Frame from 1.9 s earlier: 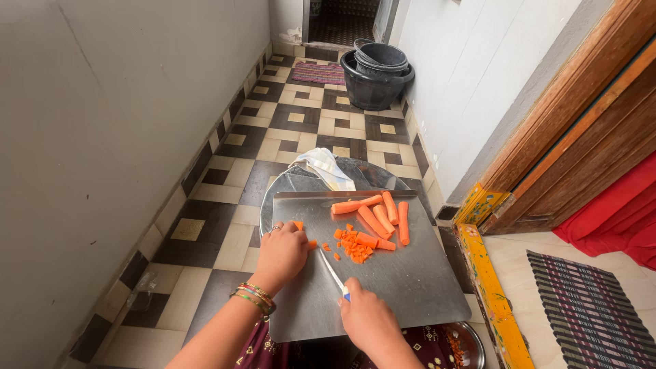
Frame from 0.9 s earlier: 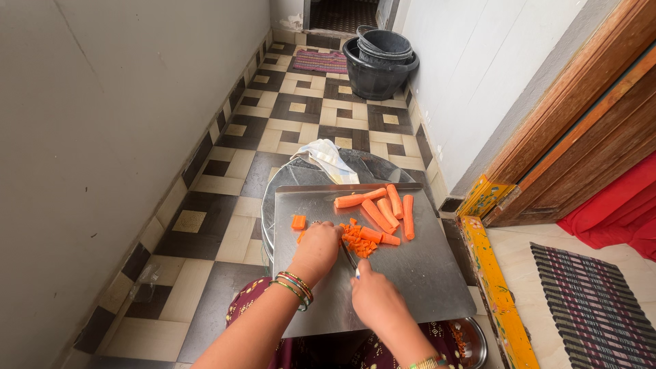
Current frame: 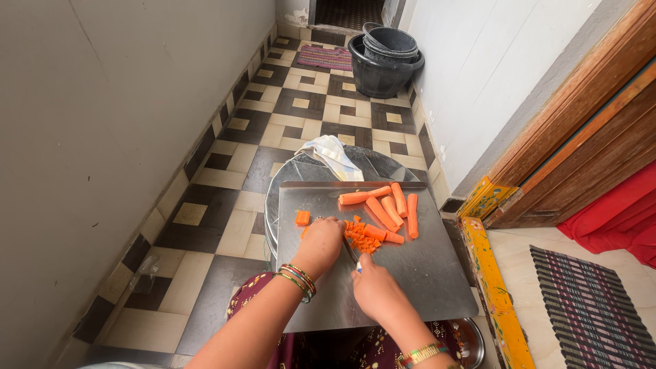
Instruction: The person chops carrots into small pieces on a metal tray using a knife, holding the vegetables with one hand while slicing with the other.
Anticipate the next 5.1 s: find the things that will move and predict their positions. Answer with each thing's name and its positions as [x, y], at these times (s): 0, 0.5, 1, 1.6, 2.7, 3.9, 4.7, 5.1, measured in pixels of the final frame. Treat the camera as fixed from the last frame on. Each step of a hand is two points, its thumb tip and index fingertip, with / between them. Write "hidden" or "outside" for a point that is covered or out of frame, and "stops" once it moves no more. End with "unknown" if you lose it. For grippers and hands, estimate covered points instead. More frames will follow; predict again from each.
bunch of thin carrot strips: [345, 230] [346, 232] hidden hidden hidden hidden [309, 242] hidden
left hand: [335, 235]/[339, 232] [335, 235]/[338, 233] [333, 237]/[337, 235] [332, 237]/[336, 235] [330, 236]/[332, 235] [328, 237]/[331, 236] [297, 222]/[301, 218] [322, 243]/[319, 244]
right hand: [354, 272]/[364, 268] [365, 282]/[376, 278] [349, 263]/[359, 259] [356, 277]/[367, 275] [348, 265]/[359, 253] [344, 264]/[355, 255] [366, 277]/[377, 277] [357, 285]/[368, 281]

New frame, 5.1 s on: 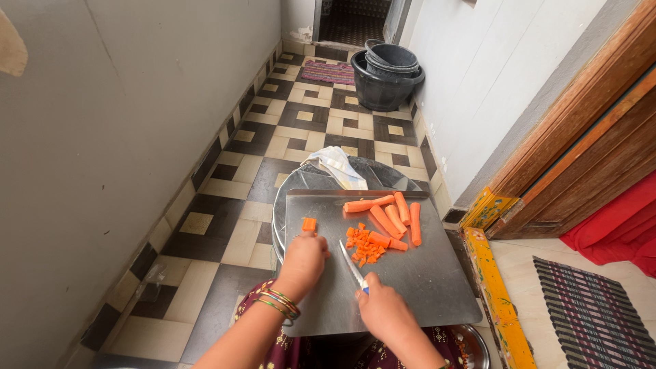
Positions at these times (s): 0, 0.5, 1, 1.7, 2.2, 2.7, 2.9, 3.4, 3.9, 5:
small knife with blue and white handle: [356, 272] [356, 266] [350, 261] [345, 254] [354, 263] [342, 253] [350, 265] stops
left hand: [325, 251]/[322, 252] [336, 240]/[340, 237] [332, 240]/[335, 240] [333, 243]/[337, 239] [332, 241]/[336, 239] [330, 242]/[333, 240] stops
right hand: [360, 293]/[371, 289] [358, 284]/[369, 278] [351, 280]/[361, 274] [344, 267]/[354, 260] [357, 283]/[368, 278] [343, 266]/[353, 257] [353, 283]/[365, 273] [350, 274]/[361, 267] [356, 282]/[368, 274] [354, 278]/[366, 275]

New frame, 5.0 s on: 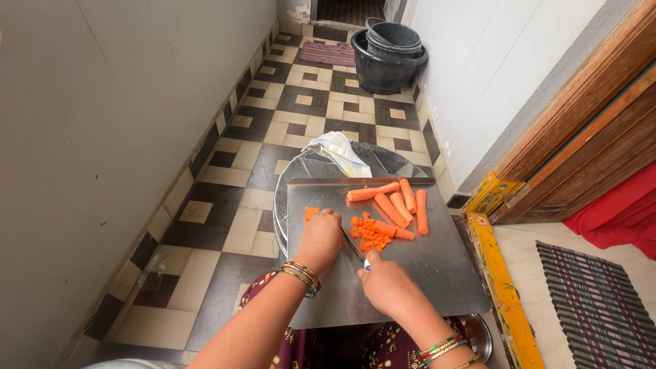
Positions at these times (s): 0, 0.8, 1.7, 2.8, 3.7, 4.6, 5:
right hand: [362, 271]/[374, 266] [360, 269]/[371, 264] [349, 262]/[360, 247] [349, 264]/[360, 250] [356, 272]/[366, 266] [361, 282]/[370, 274] [352, 274]/[363, 268]

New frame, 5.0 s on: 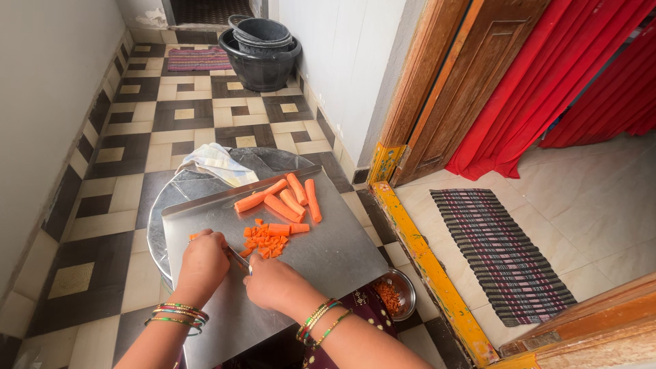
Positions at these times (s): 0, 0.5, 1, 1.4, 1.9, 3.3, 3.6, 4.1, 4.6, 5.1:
small knife with blue and white handle: [242, 262] [245, 267] [263, 268] [248, 285] [250, 272] [253, 266] [255, 266] [241, 256] [251, 264] [240, 255]
left hand: [221, 252]/[223, 249] [223, 247]/[222, 247] [226, 242]/[222, 242] [199, 241]/[201, 241] [209, 253]/[208, 252] [229, 244]/[231, 243] [227, 249]/[232, 244] stops
right hand: [246, 280]/[259, 270] [256, 285]/[264, 269] [274, 288]/[284, 274] [262, 306]/[269, 290] [261, 292]/[270, 279] [263, 287]/[273, 276] [260, 285]/[274, 277] [251, 272]/[255, 262] [261, 288]/[273, 278] [253, 274]/[255, 262]

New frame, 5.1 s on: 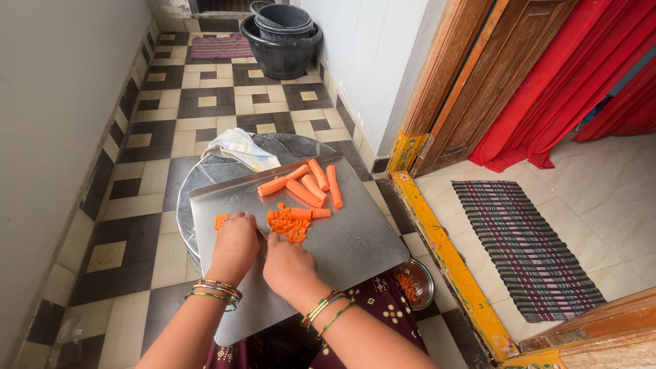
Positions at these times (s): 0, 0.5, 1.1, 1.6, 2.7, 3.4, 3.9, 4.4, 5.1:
small knife with blue and white handle: [263, 238] [274, 245] [260, 237] [263, 252] [267, 245] [274, 249] [277, 259] [281, 247] [266, 248]
short carrot chunk: [221, 220] [221, 220] [221, 220] [221, 220] hidden hidden [224, 218] [231, 221] [246, 230]
left hand: [252, 231]/[252, 231] [249, 230]/[248, 231] [246, 231]/[247, 232] [241, 238]/[244, 237] [248, 232]/[246, 232] [251, 227]/[250, 227] [214, 216]/[217, 207] [237, 220]/[230, 205] [249, 237]/[242, 223]
right hand: [276, 257]/[278, 245] [283, 269]/[295, 261] [269, 261]/[279, 250] [273, 277]/[285, 267] [276, 268]/[286, 256] [283, 270]/[291, 257] [287, 282]/[301, 274] [289, 269]/[302, 260] [273, 270]/[285, 262]

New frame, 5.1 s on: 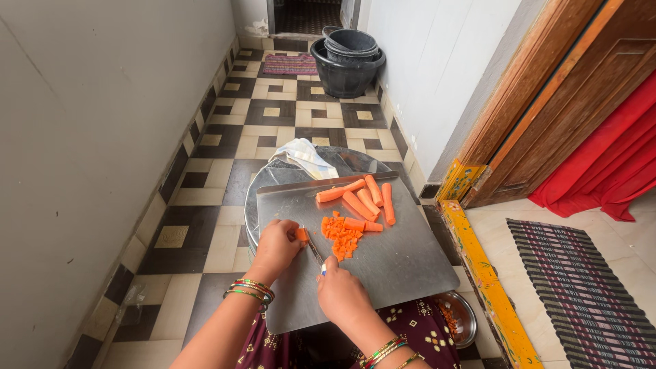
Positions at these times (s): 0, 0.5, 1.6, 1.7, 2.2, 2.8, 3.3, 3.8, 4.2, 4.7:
small knife with blue and white handle: [317, 255] [312, 243] [315, 256] [313, 252] [305, 239] [321, 260] [313, 254] [304, 240] [314, 266] [336, 267]
right hand: [320, 278]/[332, 273] [314, 264]/[324, 261] [319, 277]/[331, 273] [317, 274]/[328, 269] [309, 257]/[319, 248] [324, 281]/[337, 273] [317, 275]/[329, 268] [310, 261]/[318, 251] [321, 290]/[333, 284] [338, 290]/[350, 287]

